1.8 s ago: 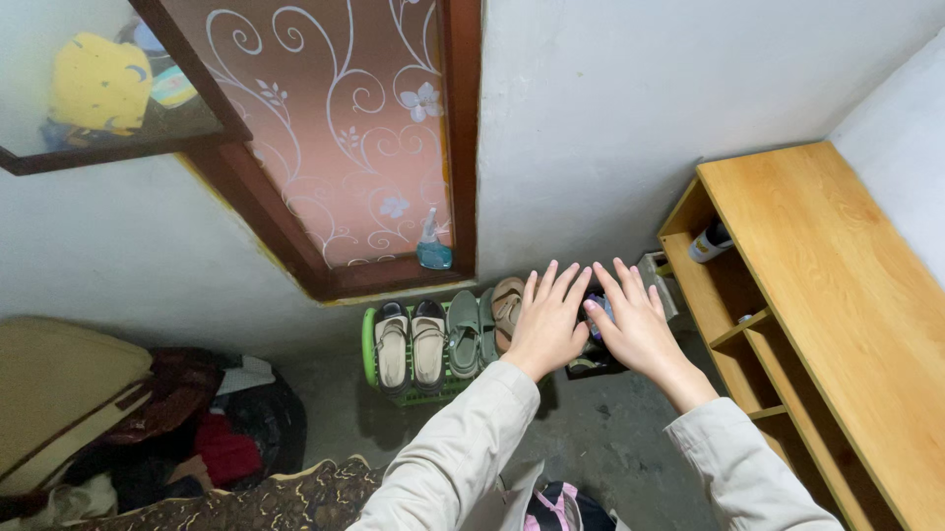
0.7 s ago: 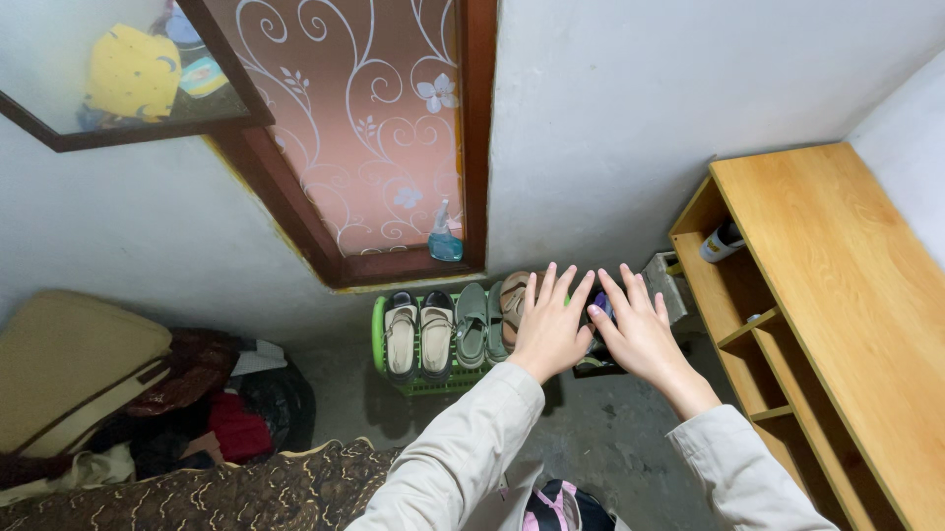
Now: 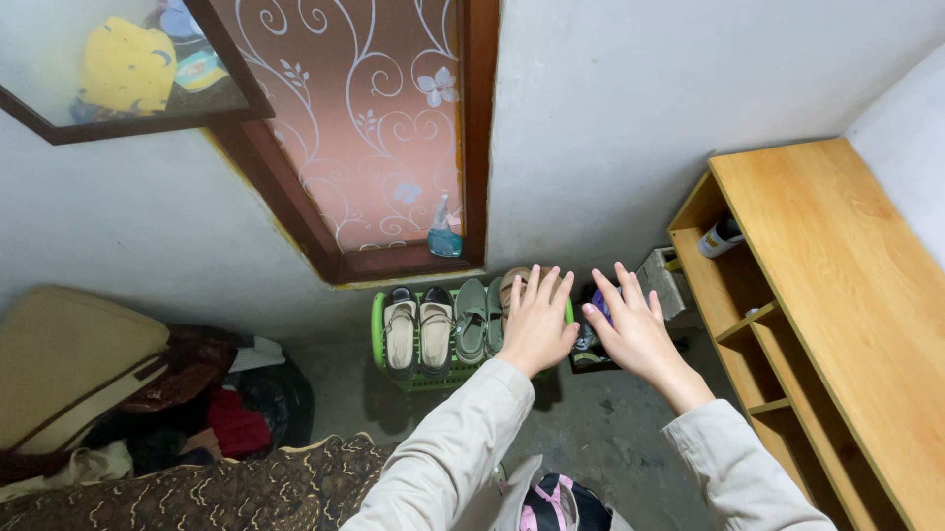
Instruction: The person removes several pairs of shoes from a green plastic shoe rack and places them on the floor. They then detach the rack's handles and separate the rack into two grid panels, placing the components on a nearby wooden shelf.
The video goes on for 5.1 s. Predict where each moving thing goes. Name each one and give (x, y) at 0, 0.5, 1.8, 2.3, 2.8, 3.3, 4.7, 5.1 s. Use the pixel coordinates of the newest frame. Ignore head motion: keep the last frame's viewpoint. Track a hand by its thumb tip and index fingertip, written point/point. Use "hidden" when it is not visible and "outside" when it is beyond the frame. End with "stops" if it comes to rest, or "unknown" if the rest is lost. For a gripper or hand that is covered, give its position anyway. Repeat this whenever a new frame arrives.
tan platform sandal: (512, 295) (512, 295) (512, 295) (512, 295) (516, 290) (584, 306) (605, 396) (602, 391)
left hand: (575, 327)/(569, 273) (546, 346)/(541, 296) (504, 330)/(512, 303) (504, 329)/(509, 301) (526, 316)/(520, 274) (589, 337)/(593, 295) (587, 397)/(588, 373) (592, 396)/(594, 370)
right hand: (588, 310)/(597, 270) (583, 330)/(591, 295) (526, 332)/(523, 309) (518, 315)/(518, 308) (532, 294)/(531, 288) (599, 320)/(602, 313) (618, 418)/(618, 410) (608, 413)/(612, 399)

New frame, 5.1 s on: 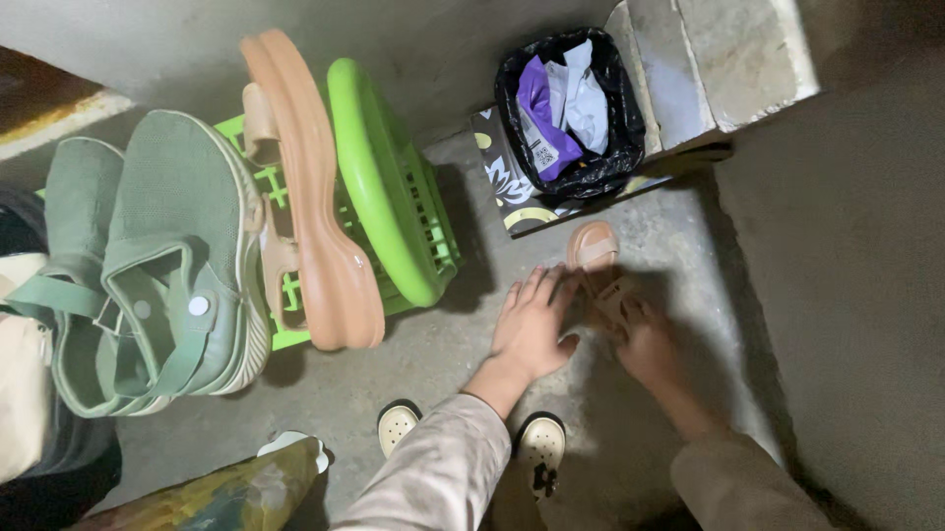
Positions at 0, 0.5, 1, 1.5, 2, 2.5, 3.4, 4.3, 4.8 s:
tan platform sandal: (604, 279) (576, 277) stops
tan platform sandal: (307, 199) (307, 199) (307, 199) (307, 199) (307, 199) (264, 155) (148, 272) outside (583, 453)
left hand: (572, 345)/(573, 274) (570, 303)/(576, 205) (335, 342)/(270, 201) (165, 398)/(79, 292) (172, 405)/(102, 312) (210, 407)/(160, 309) (153, 434)/(133, 369) outside (591, 479)/(590, 430)
right hand: (620, 328)/(627, 296) (601, 262)/(617, 200) (340, 303)/(332, 175) (271, 401)/(153, 333) (312, 336)/(225, 288) (299, 314)/(216, 257) (242, 435)/(167, 328) outside (610, 481)/(622, 445)

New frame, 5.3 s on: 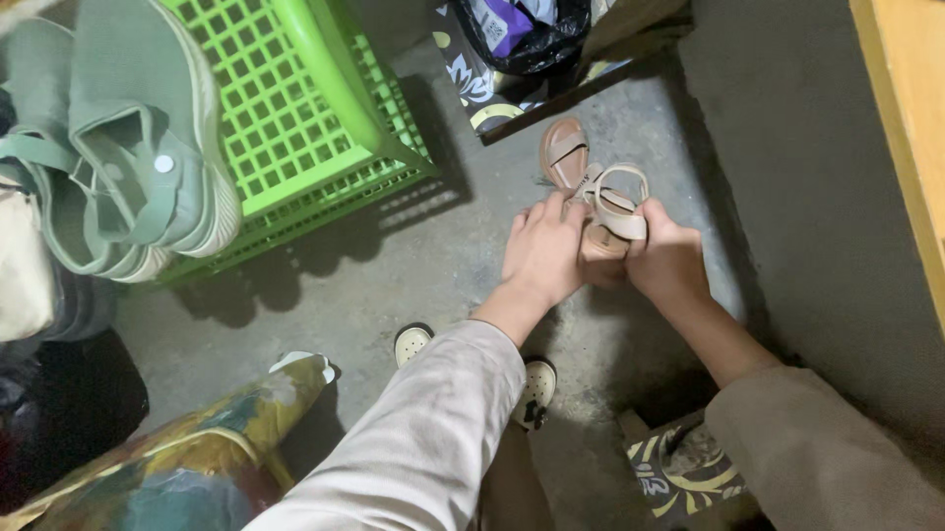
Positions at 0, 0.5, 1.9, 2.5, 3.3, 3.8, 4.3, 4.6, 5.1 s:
tan platform sandal: (613, 229) (643, 154) hidden (622, 206) stops
green clog with strap: (152, 125) (152, 125) (152, 125) (152, 125) (152, 125) (178, 143) (160, 161) (203, 117) (578, 169)
left hand: (583, 260)/(584, 210) (597, 221)/(607, 170) (540, 175)/(539, 113) (309, 198)/(248, 102) (155, 288)/(92, 238) (149, 291)/(100, 248) (191, 282)/(117, 205) (260, 263)/(179, 175) (498, 290)/(497, 210)
right hand: (638, 219)/(638, 214) (646, 185)/(676, 174) (542, 175)/(549, 111) (315, 154)/(287, 57) (188, 286)/(107, 228) (234, 261)/(215, 216) (220, 284)/(231, 265) (274, 272)/(290, 261) (568, 291)/(587, 279)

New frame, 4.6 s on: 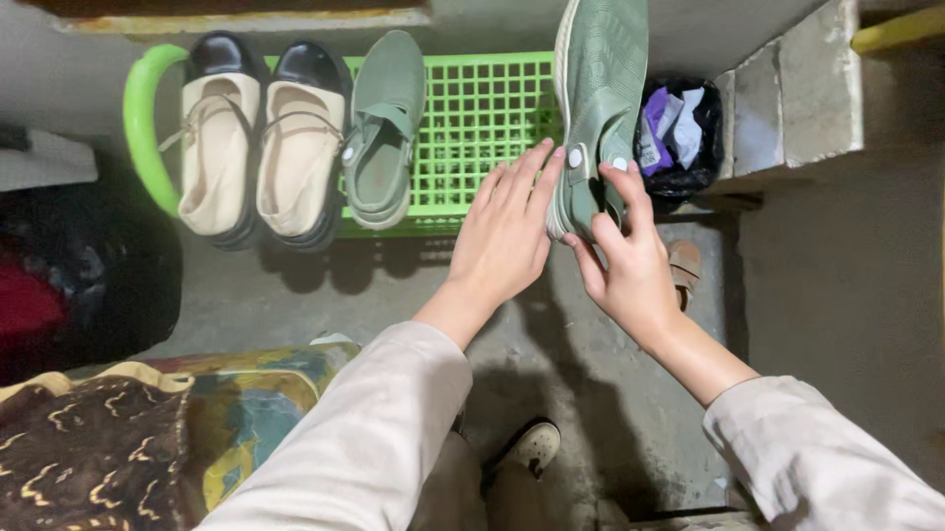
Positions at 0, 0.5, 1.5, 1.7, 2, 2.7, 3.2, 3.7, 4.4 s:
green clog with strap: (600, 118) (770, 246) (695, 361) (675, 364) (666, 368) (653, 397) stops
left hand: (541, 227)/(557, 147) (664, 311)/(706, 253) (637, 374)/(655, 349) (630, 374)/(651, 344) (628, 372)/(653, 341) (638, 353)/(657, 317) (628, 323)/(646, 280) (559, 288)/(567, 237) (392, 270)/(380, 220)
right hand: (569, 238)/(597, 234) (716, 329)/(736, 325) (666, 395)/(671, 383) (653, 394)/(662, 383) (649, 410)/(650, 404) (655, 352)/(670, 332) (640, 321)/(655, 290) (567, 282)/(579, 242) (416, 299)/(397, 239)

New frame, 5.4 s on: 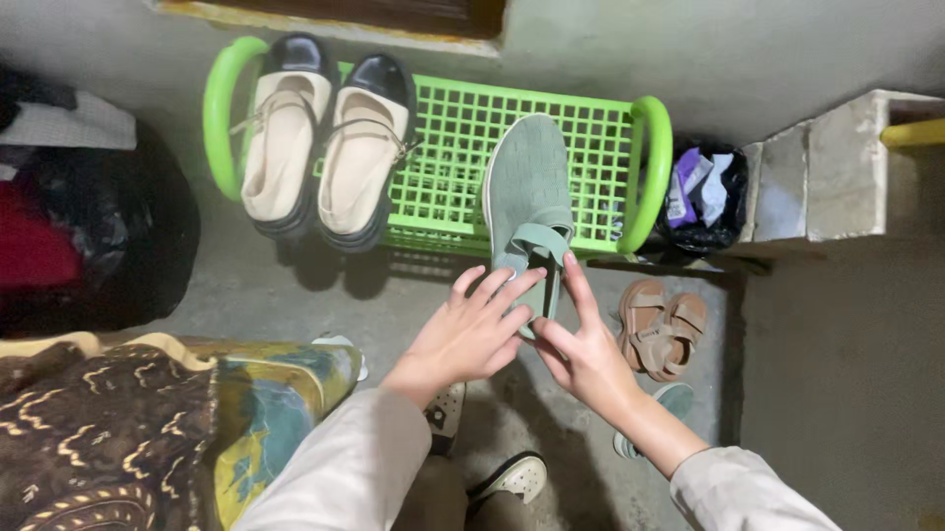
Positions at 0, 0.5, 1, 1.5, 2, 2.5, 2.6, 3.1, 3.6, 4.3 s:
green clog with strap: (529, 221) (607, 358) (641, 405) (637, 411) (608, 443) stops
left hand: (513, 342)/(520, 313) (593, 454)/(604, 419) (595, 449)/(625, 415) (605, 436)/(632, 405) (612, 426)/(643, 393) (613, 414)/(640, 380) (609, 409)/(637, 376) (576, 383)/(598, 341) (439, 339)/(444, 282) (336, 310)/(333, 277)
right hand: (538, 342)/(536, 327) (623, 465)/(619, 446) (624, 467)/(628, 454) (618, 457)/(623, 444) (630, 450)/(635, 433) (629, 414)/(642, 395) (626, 412)/(640, 388) (595, 379)/(607, 349) (477, 346)/(479, 308) (401, 361)/(392, 322)

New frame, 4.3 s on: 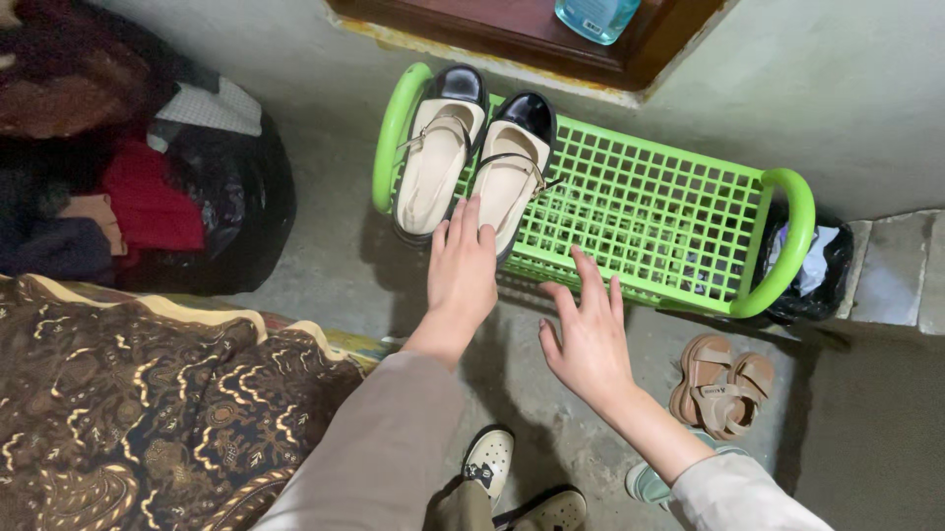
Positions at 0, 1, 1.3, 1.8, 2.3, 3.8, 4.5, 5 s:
cream Mary Jane shoe with black toe: (506, 177) (549, 278) (587, 342) (668, 409) (702, 418) (718, 406) (686, 423) (686, 423)
left hand: (477, 269)/(483, 235) (563, 356)/(569, 333) (626, 440)/(623, 415) (720, 511)/(724, 487) (700, 468)/(724, 439) (662, 435)/(680, 403) (740, 420)/(768, 382) (704, 391)/(742, 331)
right hand: (546, 328)/(549, 286) (564, 389)/(577, 317) (621, 446)/(625, 400) (704, 511)/(704, 464) (681, 483)/(698, 459) (686, 447)/(712, 422) (771, 399)/(791, 370) (745, 363)/(779, 318)

